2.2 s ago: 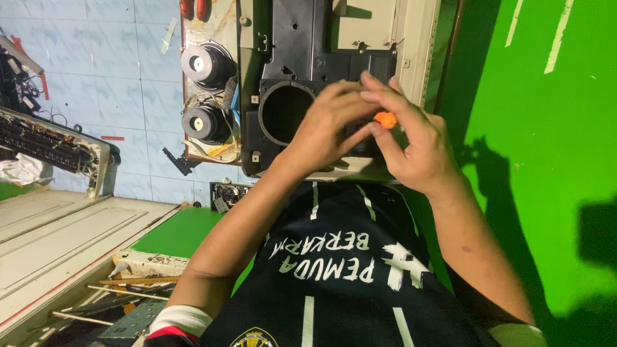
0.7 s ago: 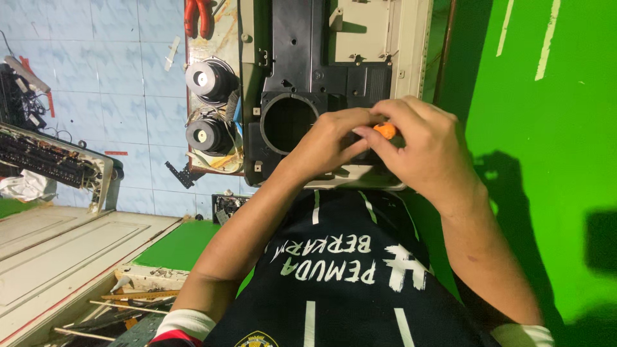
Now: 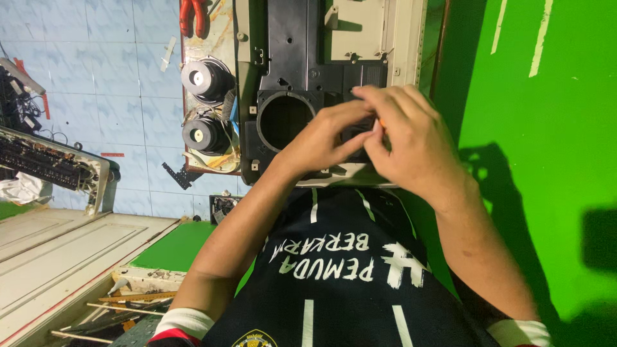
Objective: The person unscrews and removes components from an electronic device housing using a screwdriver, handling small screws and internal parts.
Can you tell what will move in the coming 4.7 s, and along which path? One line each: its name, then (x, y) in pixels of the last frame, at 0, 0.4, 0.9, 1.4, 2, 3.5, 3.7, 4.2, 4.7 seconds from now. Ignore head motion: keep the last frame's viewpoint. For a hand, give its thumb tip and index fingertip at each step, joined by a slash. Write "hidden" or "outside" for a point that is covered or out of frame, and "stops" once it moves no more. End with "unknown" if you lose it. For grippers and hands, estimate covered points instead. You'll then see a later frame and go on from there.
orange and black screwdriver: (380, 122) (381, 120) (365, 115) (386, 110) (377, 117) (378, 108) stops
left hand: (369, 137)/(376, 116) (369, 135)/(376, 106) (357, 126)/(353, 116) (348, 131)/(351, 107) (339, 145)/(338, 127) (334, 141)/(333, 125) stops
right hand: (371, 126)/(361, 89) (352, 118)/(359, 84) (373, 130)/(367, 109) (361, 125)/(362, 120) (354, 127)/(354, 122) (357, 122)/(355, 117) stops

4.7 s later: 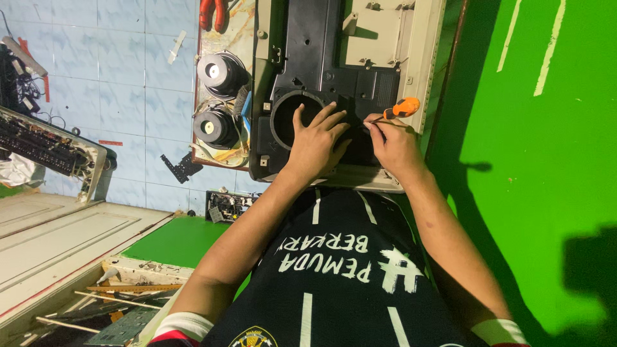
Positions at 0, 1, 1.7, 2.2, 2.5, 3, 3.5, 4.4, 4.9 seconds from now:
orange and black screwdriver: (391, 113) (411, 117) (369, 51) (174, 128) (63, 186) (1, 249) outside outside outside
left hand: (346, 142)/(346, 125) (352, 140)/(355, 119) (319, 146)/(327, 135) (181, 179)/(181, 162) (94, 229)/(74, 196) (30, 261)/(16, 243) outside outside outside
right hand: (370, 124)/(368, 120) (373, 127)/(372, 122) (364, 147)/(359, 139) (231, 187)/(215, 175) (97, 242)/(69, 227) (28, 274)/(16, 270) outside outside outside

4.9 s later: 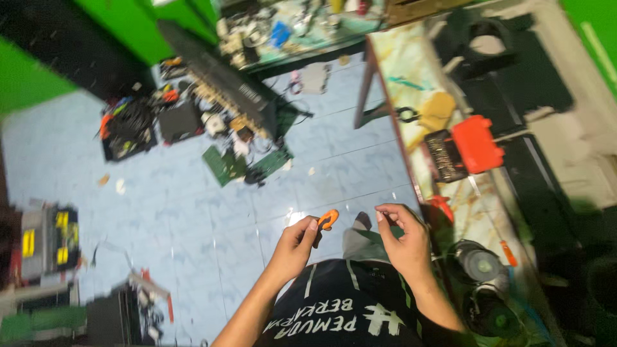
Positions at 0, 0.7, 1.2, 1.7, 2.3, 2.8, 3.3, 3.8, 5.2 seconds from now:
orange and black screwdriver: (325, 223) (444, 121) (492, 96) (472, 151) (451, 261) outside outside outside outside
left hand: (317, 224)/(326, 232) (447, 131)/(446, 134) (496, 104)/(490, 116) (493, 133)/(517, 140) (472, 215)/(493, 220) outside outside outside outside
right hand: (378, 217)/(379, 209) (477, 139)/(482, 135) (474, 137)/(480, 133) (437, 155)/(451, 148) (475, 232)/(484, 227) outside outside outside outside

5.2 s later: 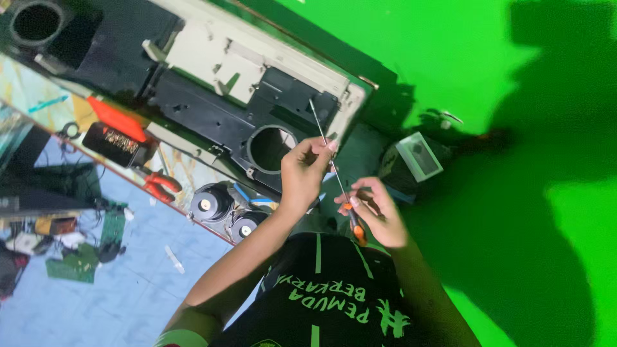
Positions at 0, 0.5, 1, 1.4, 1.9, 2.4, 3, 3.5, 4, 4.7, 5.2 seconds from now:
orange and black screwdriver: (347, 205) (353, 123) (322, 36) (335, 19) outside (321, 29) (315, 37) (312, 33) (303, 45) (285, 16) (289, 10)
left hand: (334, 147)/(333, 146) (318, 124)/(313, 106) (316, 101)/(309, 91) (301, 99)/(293, 81) (302, 83)/(289, 78) (301, 81)/(285, 78) (297, 79)/(282, 76) (297, 80)/(282, 77) (288, 41)/(267, 19) (294, 21)/(282, 8) (297, 28)/(289, 19)
right hand: (353, 203)/(352, 190) (339, 121)/(332, 114) (317, 74)/(314, 75) (309, 62)/(305, 61) (305, 54)/(303, 55) (301, 61)/(296, 61) (297, 64)/(293, 65) (295, 65)/(293, 66) (298, 73)/(288, 72) (293, 7)/outside (280, 12)/(270, 1)

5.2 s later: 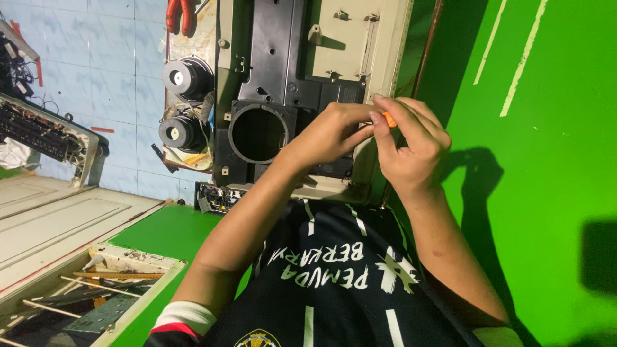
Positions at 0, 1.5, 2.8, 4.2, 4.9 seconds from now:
orange and black screwdriver: (388, 119) (385, 124) (392, 127) (391, 134) (381, 108)
left hand: (377, 130)/(386, 116) (375, 132)/(379, 113) (377, 140)/(387, 116) (379, 143)/(393, 123) (386, 139)/(376, 101)
right hand: (373, 112)/(379, 96) (379, 133)/(382, 99) (375, 131)/(393, 89) (378, 133)/(402, 71) (371, 132)/(369, 118)

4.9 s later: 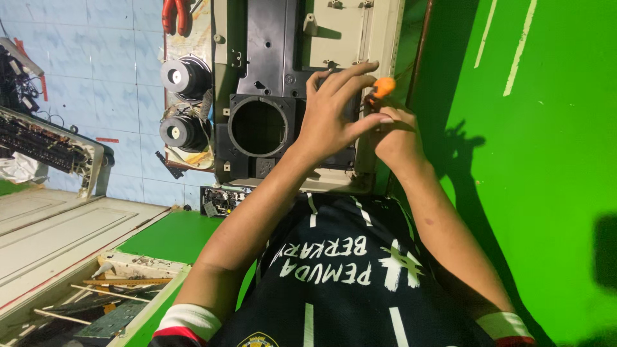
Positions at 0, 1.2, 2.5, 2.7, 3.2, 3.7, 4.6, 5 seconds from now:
orange and black screwdriver: (379, 93) (444, 105) (148, 222) (77, 272) (22, 284) outside outside outside
left hand: (386, 120)/(373, 82) (348, 129)/(348, 121) (96, 266)/(88, 263) (38, 304)/(30, 307) outside outside outside outside
right hand: (371, 117)/(368, 103) (396, 117)/(398, 108) (173, 212)/(191, 225) (109, 258)/(117, 248) (58, 257)/(58, 252) outside outside outside

